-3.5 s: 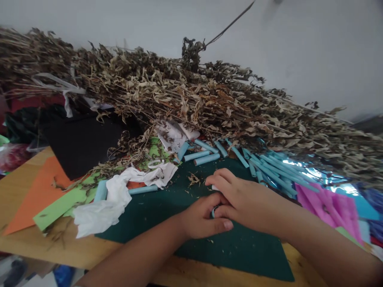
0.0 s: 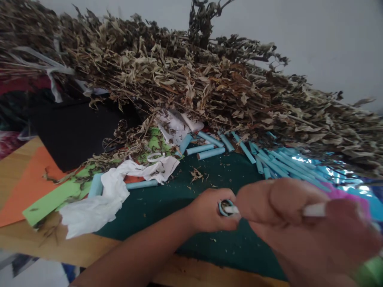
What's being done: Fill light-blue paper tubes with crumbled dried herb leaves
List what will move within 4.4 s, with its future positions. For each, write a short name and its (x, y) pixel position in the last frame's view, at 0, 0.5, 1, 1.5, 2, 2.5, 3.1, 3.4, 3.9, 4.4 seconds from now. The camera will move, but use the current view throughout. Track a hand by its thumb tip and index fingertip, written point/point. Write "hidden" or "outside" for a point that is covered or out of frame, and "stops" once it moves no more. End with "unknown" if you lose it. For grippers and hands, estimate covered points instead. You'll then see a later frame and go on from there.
white tamping stick: hidden hidden (262, 212) (258, 209) (256, 205) (295, 208) (271, 213) (265, 202) (284, 208) (293, 210)
left hand: (239, 223)/(234, 212) (239, 221)/(236, 211) (242, 225)/(243, 206) (239, 222)/(240, 208) (230, 230)/(231, 209) (233, 223)/(223, 214) (234, 222)/(223, 214) (234, 225)/(226, 212) (234, 222)/(224, 211) (233, 228)/(219, 210)

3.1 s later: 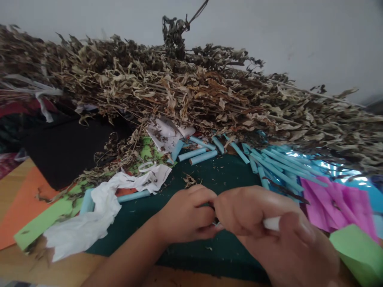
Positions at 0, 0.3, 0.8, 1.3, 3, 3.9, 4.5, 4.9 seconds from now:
light-blue paper tube filled with herbs: (214, 219) (214, 217) (213, 217) (215, 218) (217, 213) (216, 213) (191, 203) (175, 191)
white tamping stick: (251, 221) (247, 209) (264, 215) (272, 216) (322, 216) (300, 213) (286, 211) (286, 211)
left hand: (223, 230)/(213, 222) (221, 234)/(215, 220) (221, 231)/(213, 219) (221, 237)/(208, 219) (219, 228)/(216, 217) (228, 236)/(216, 222) (197, 191)/(187, 197) (179, 176)/(170, 181)

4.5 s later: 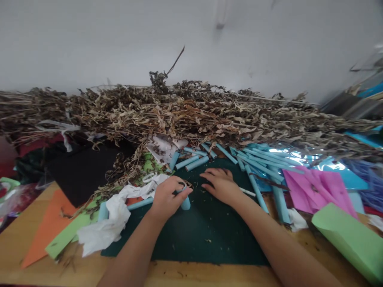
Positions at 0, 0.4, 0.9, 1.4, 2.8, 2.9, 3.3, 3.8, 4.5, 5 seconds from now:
light-blue paper tube filled with herbs: (184, 199) (172, 191) (188, 201) (192, 201) (194, 206) (194, 206) (196, 207) stops
white tamping stick: (242, 190) (242, 190) (242, 190) (242, 190) (242, 190) (220, 177) (217, 160) (199, 189) (203, 195) (215, 192)
small clump of crumbled dried leaves: (194, 185) (186, 185) (194, 189) (203, 186) stops
left hand: (188, 189)/(181, 194) (174, 179)/(168, 184) (196, 197)/(187, 199) (203, 205)/(194, 202) (210, 212)/(200, 209) (210, 211)/(202, 210) (211, 216)/(203, 214) (209, 218)/(206, 214) (209, 218)/(208, 215) unknown
right hand: (205, 184)/(201, 176) (185, 190)/(185, 181) (196, 188)/(198, 190) (206, 184)/(202, 180) (212, 182)/(210, 174) (217, 180)/(217, 174) (234, 148)/(230, 151) (223, 169)/(211, 196) (227, 167)/(217, 198) (219, 177)/(216, 204)

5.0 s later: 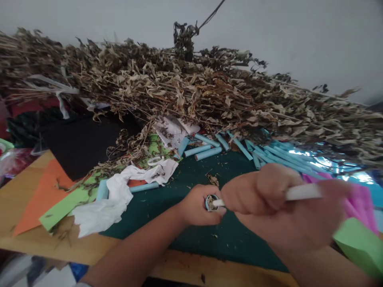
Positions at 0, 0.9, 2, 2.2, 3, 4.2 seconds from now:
white tamping stick: (266, 196) (244, 190) (227, 181) (225, 181) (253, 187) (233, 198)
right hand: (316, 181)/(270, 213) (287, 167)/(254, 201) (220, 197)/(217, 200) (217, 198)/(216, 200) unknown

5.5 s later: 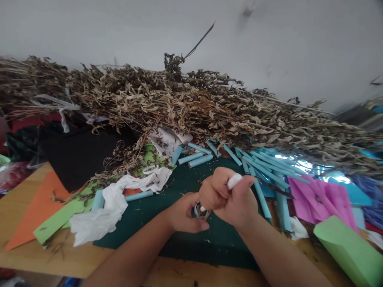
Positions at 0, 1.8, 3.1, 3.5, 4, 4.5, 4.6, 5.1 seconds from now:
light-blue paper tube filled with herbs: (200, 210) (201, 209) (196, 209) (198, 206) (179, 184) stops
white tamping stick: (221, 193) hidden (234, 202) (215, 161) hidden hidden hidden (224, 180)
small clump of crumbled dried leaves: (205, 185) (205, 185) (205, 185) (205, 185) (205, 184) (205, 187) (205, 187) (196, 188)
left hand: (210, 226)/(207, 216) (210, 220)/(207, 215) (209, 215)/(205, 208) (210, 217)/(204, 213) (190, 182)/(186, 186) stops

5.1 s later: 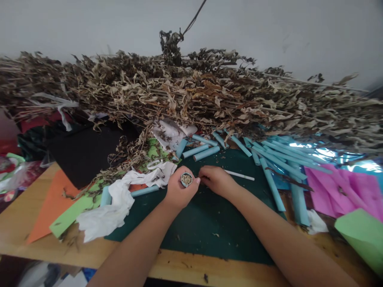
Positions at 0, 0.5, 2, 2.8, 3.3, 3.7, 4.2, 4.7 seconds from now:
right hand: (202, 178)/(201, 180) (208, 187)/(202, 185) (202, 179)/(202, 180) (200, 182)/(202, 182) (201, 184)/(198, 184) (206, 184)/(201, 180) (211, 179)/(210, 178) (212, 178)/(209, 179)

